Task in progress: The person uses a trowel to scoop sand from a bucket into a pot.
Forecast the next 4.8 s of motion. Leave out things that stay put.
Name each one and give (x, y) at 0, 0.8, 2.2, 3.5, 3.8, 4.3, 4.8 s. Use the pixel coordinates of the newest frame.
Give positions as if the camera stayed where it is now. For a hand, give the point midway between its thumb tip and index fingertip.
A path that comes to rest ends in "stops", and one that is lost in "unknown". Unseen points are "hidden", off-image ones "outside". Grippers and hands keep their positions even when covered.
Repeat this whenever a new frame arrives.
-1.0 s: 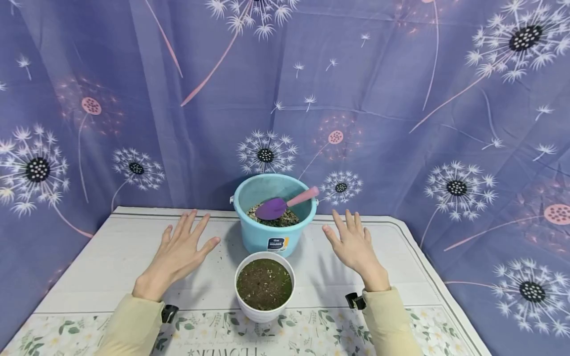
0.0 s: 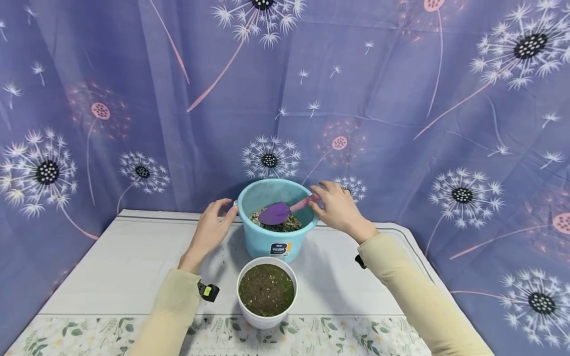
purple trowel with pink handle: (285, 210) (285, 212) (287, 207) (283, 215) (289, 210) (298, 208) (302, 207)
right hand: (312, 196) (301, 208) (301, 205) (298, 216) (305, 213) (315, 211) (322, 210)

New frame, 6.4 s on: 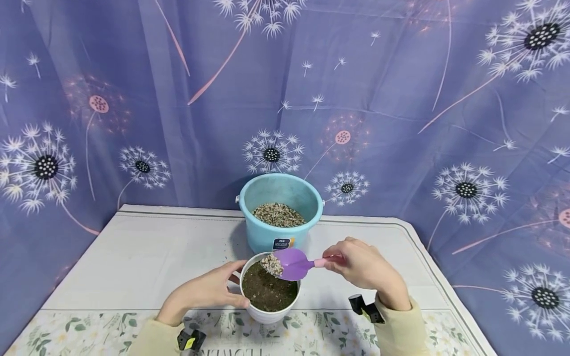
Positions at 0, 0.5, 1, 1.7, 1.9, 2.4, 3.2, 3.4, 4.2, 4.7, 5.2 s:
purple trowel with pink handle: (301, 264) (293, 270) (291, 273) (291, 270) (292, 268) (293, 263) (293, 254) (293, 252) (303, 225) (308, 210) (298, 206)
left hand: (255, 282) (258, 282) (258, 283) (257, 280) (257, 279) (256, 278) (254, 277) (256, 277) (257, 277) (251, 253) (244, 213)
right hand: (323, 266) (313, 270) (315, 273) (317, 269) (319, 268) (322, 264) (324, 256) (325, 256) (331, 235) (333, 218) (319, 210)

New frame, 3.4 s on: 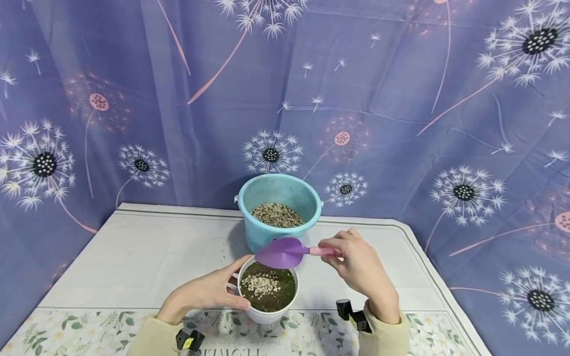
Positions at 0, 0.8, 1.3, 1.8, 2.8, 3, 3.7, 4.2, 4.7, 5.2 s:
purple trowel with pink handle: (291, 252) (302, 225) (307, 210) (296, 206) (287, 198) (286, 198) (274, 214) (286, 217) (290, 210) (294, 206)
left hand: (254, 277) (255, 277) (249, 253) (243, 212) (247, 198) stops
right hand: (324, 256) (329, 236) (332, 219) (317, 210) (302, 198) (299, 197) (289, 213) (302, 216) (309, 211) (313, 208)

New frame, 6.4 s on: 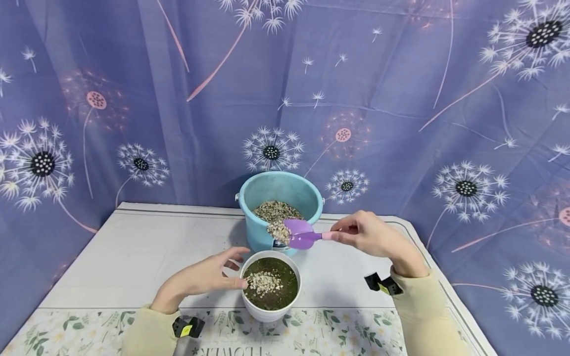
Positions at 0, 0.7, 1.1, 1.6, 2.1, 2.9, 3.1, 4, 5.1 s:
purple trowel with pink handle: (308, 235) (300, 267) (297, 272) (292, 274) (293, 274) (292, 271) (291, 269) (289, 263) (293, 256)
left hand: (250, 266) (255, 276) stops
right hand: (333, 239) (322, 268) (317, 273) (313, 274) (314, 274) (313, 271) (313, 269) (313, 264) (321, 256)

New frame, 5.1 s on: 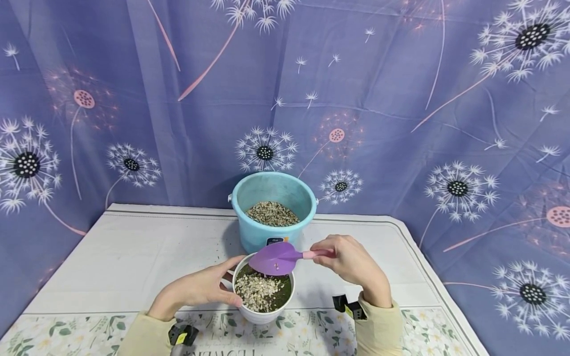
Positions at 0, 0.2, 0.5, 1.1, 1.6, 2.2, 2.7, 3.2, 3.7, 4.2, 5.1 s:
purple trowel with pink handle: (286, 257) (286, 255) (286, 253) (286, 250) (285, 249) (284, 229) (292, 204) (285, 200) (286, 198) (282, 200) (271, 211)
left hand: (249, 278) (249, 278) (249, 278) (248, 276) (249, 276) (237, 267) (229, 227) (230, 203) (240, 199) stops
right hand: (314, 257) (315, 255) (315, 253) (316, 251) (313, 250) (312, 233) (320, 213) (311, 202) (305, 197) (297, 198) (288, 208)

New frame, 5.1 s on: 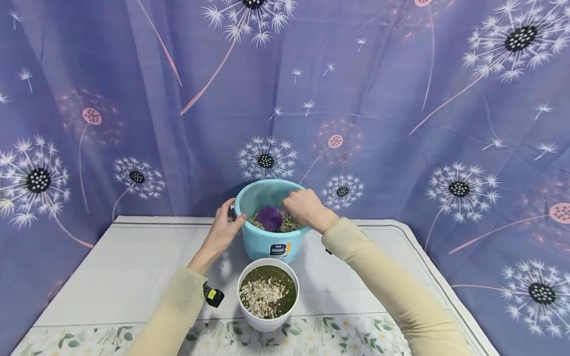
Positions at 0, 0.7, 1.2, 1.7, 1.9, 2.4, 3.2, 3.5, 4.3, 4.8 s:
purple trowel with pink handle: (273, 217) (280, 224) (285, 221) (287, 215) (289, 212) (293, 210) (289, 255) (286, 270) (294, 273) (293, 274)
left hand: (243, 207) (242, 206) (243, 206) (242, 207) (243, 206) (242, 206) (242, 258) (245, 280) (251, 282) (251, 283)
right hand: (290, 213) (296, 223) (302, 218) (306, 214) (309, 211) (314, 211) (315, 252) (309, 266) (319, 272) (318, 274)

